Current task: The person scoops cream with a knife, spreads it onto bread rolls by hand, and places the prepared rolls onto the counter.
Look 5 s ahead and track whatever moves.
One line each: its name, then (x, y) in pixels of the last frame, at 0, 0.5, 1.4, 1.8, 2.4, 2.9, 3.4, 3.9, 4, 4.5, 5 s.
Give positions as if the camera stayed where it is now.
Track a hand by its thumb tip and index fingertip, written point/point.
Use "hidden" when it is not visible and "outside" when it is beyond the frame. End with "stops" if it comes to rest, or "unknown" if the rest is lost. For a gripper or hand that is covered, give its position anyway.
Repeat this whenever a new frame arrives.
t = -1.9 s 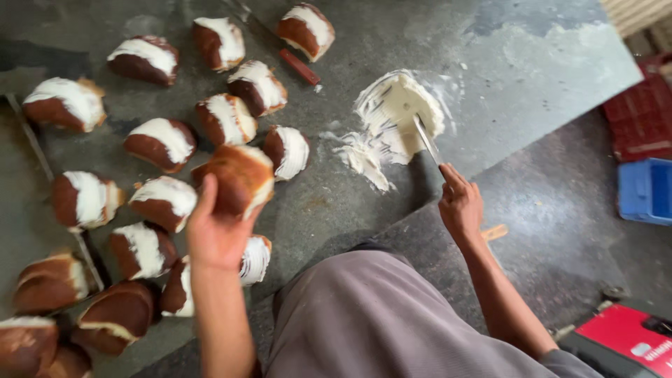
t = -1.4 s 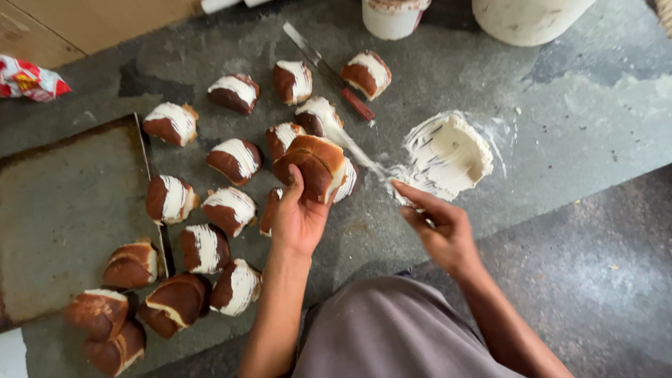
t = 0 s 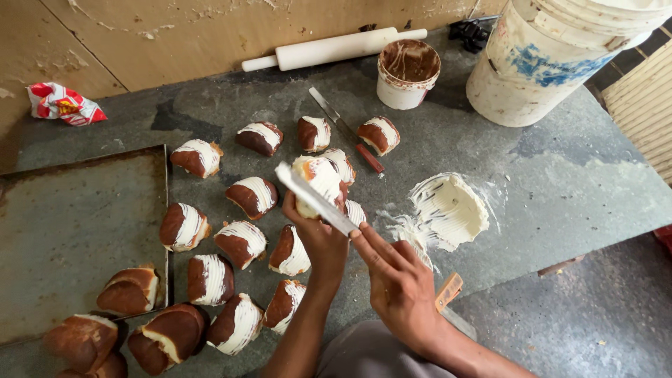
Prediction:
long spreading knife with black handle: (341, 222) (425, 195) (379, 207) (430, 189) (476, 209) (440, 218) (395, 226) (408, 196) (408, 200) (389, 195) (376, 193)
brown bread roll: (318, 185) (264, 209) (104, 230) stops
brown bread roll: (129, 291) (129, 291) (137, 294) (138, 274) (317, 223) (356, 212) (319, 161) (318, 152) (311, 148) (312, 150) (324, 166)
left hand: (342, 202)/(298, 187) (254, 220)/(246, 201) (143, 291)/(100, 291) (155, 272)/(120, 273) (296, 203)/(306, 199) (340, 201)/(350, 196) (296, 157)/(311, 146) (308, 158)/(300, 143) (295, 158)/(303, 139) (330, 160)/(278, 147) (353, 178)/(306, 170)
right hand: (375, 262)/(356, 229) (442, 240)/(439, 207) (392, 235)/(391, 213) (438, 214)/(440, 193) (484, 228)/(477, 210) (457, 245)/(447, 223) (413, 260)/(408, 236) (419, 224)/(412, 199) (419, 226)/(412, 202) (402, 222)/(390, 198) (393, 235)/(386, 206)

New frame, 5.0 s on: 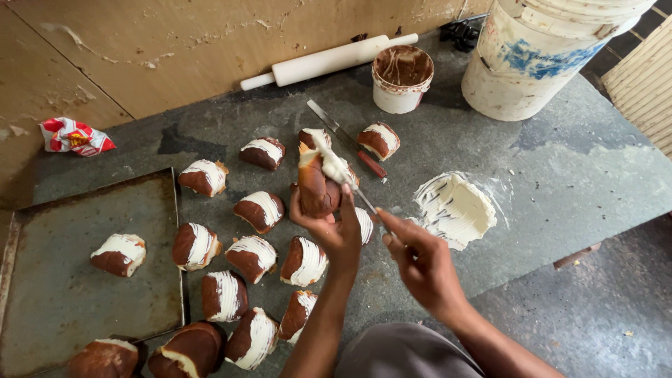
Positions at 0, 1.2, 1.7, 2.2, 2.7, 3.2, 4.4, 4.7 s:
long spreading knife with black handle: (370, 205) (350, 217) (352, 225) (288, 271) (348, 226) (350, 214) (477, 203) (459, 221)
brown bread roll: (319, 181) (311, 204) (288, 209) (299, 217) (150, 295) stops
long brown bread roll: (105, 360) (105, 360) (105, 360) (105, 360) (105, 360) (106, 348) (368, 212) (368, 209)
left hand: (347, 191)/(300, 187) (318, 219)/(283, 196) (295, 229)/(254, 216) (307, 234)/(272, 218) (137, 298)/(119, 307) (86, 335)/(75, 365) (367, 203)/(368, 198) (368, 201)/(368, 194)
right hand: (389, 245)/(380, 216) (371, 250)/(361, 226) (369, 249)/(361, 225) (325, 288)/(303, 268) (362, 253)/(357, 229) (370, 244)/(364, 221) (488, 222)/(480, 205) (471, 236)/(462, 223)

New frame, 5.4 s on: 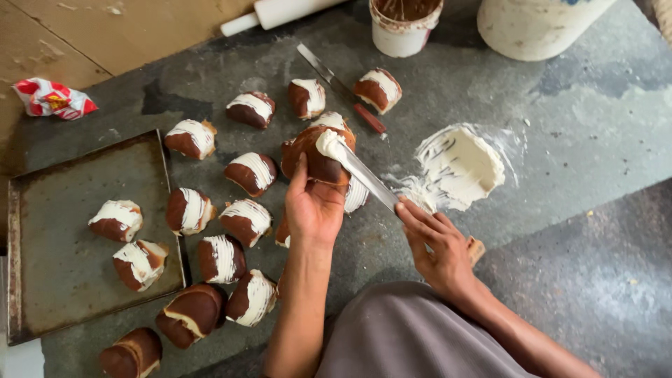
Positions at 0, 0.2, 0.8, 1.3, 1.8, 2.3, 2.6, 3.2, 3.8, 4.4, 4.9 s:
long spreading knife with black handle: (386, 197) (409, 203) (389, 167) (398, 168) (377, 183) (379, 181) (362, 192) (386, 189) (358, 202) (390, 181) (408, 190)
long brown bread roll: (318, 155) (296, 148) (321, 159) (310, 156) (320, 168) (320, 163) (317, 166) (311, 168) (314, 172) (322, 169) (290, 157)
left hand: (299, 158)/(316, 140) (283, 155)/(297, 136) (358, 168)/(298, 157) (332, 171)/(276, 154) (350, 180)/(299, 164) (337, 183)/(292, 164) (342, 184)/(300, 163) (327, 187)/(282, 161) (343, 187)/(298, 171) (315, 187)/(315, 165) (287, 177)/(283, 157)
right hand: (408, 232)/(399, 207) (424, 231)/(416, 208) (402, 199)/(392, 170) (422, 212)/(412, 180) (402, 213)/(384, 185) (401, 212)/(390, 186) (393, 223)/(374, 200) (409, 219)/(397, 193) (393, 241)/(374, 212) (416, 214)/(402, 193) (426, 228)/(419, 200)

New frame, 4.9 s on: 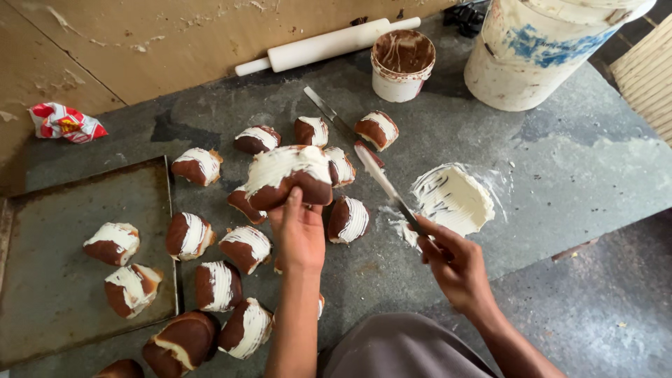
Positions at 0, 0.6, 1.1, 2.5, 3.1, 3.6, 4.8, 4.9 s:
long spreading knife with black handle: (403, 208) (370, 202) (300, 244) (285, 220) (350, 223) (376, 213) (453, 227) (437, 226)
long brown bread roll: (290, 177) (316, 187) (300, 197) (63, 318) stops
brown split bread roll: (120, 371) (120, 371) (120, 371) (120, 371) outside (99, 359) (332, 217) (337, 217)
left hand: (291, 192)/(287, 174) (340, 200)/(294, 186) (301, 217)/(259, 202) (52, 331)/(23, 334) outside (97, 347)/outside (321, 215)/(327, 205) (325, 215)/(332, 206)
right hand: (421, 244)/(414, 217) (388, 232)/(378, 206) (342, 270)/(318, 248) (301, 243)/(294, 221) (367, 249)/(359, 229) (394, 238)/(386, 217) (466, 244)/(455, 235) (451, 248)/(441, 233)

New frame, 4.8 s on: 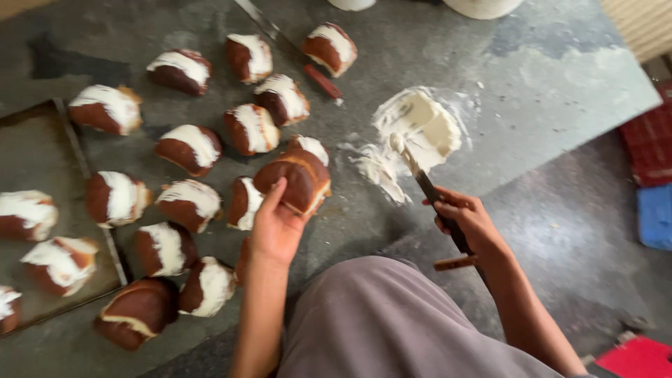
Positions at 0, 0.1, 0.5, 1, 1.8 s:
long spreading knife with black handle: (425, 185) (409, 187) (339, 190) (383, 189) (330, 185)
brown split bread roll: (293, 182) (299, 182) (288, 166) (243, 153) (270, 169)
left hand: (278, 184)/(285, 170) (283, 185)/(291, 171) (268, 176)/(283, 156) (260, 189)/(239, 147) (303, 191)/(249, 182)
right hand: (438, 203)/(427, 192) (424, 210)/(413, 194) (360, 223)/(350, 199) (402, 224)/(393, 195) (364, 228)/(347, 197)

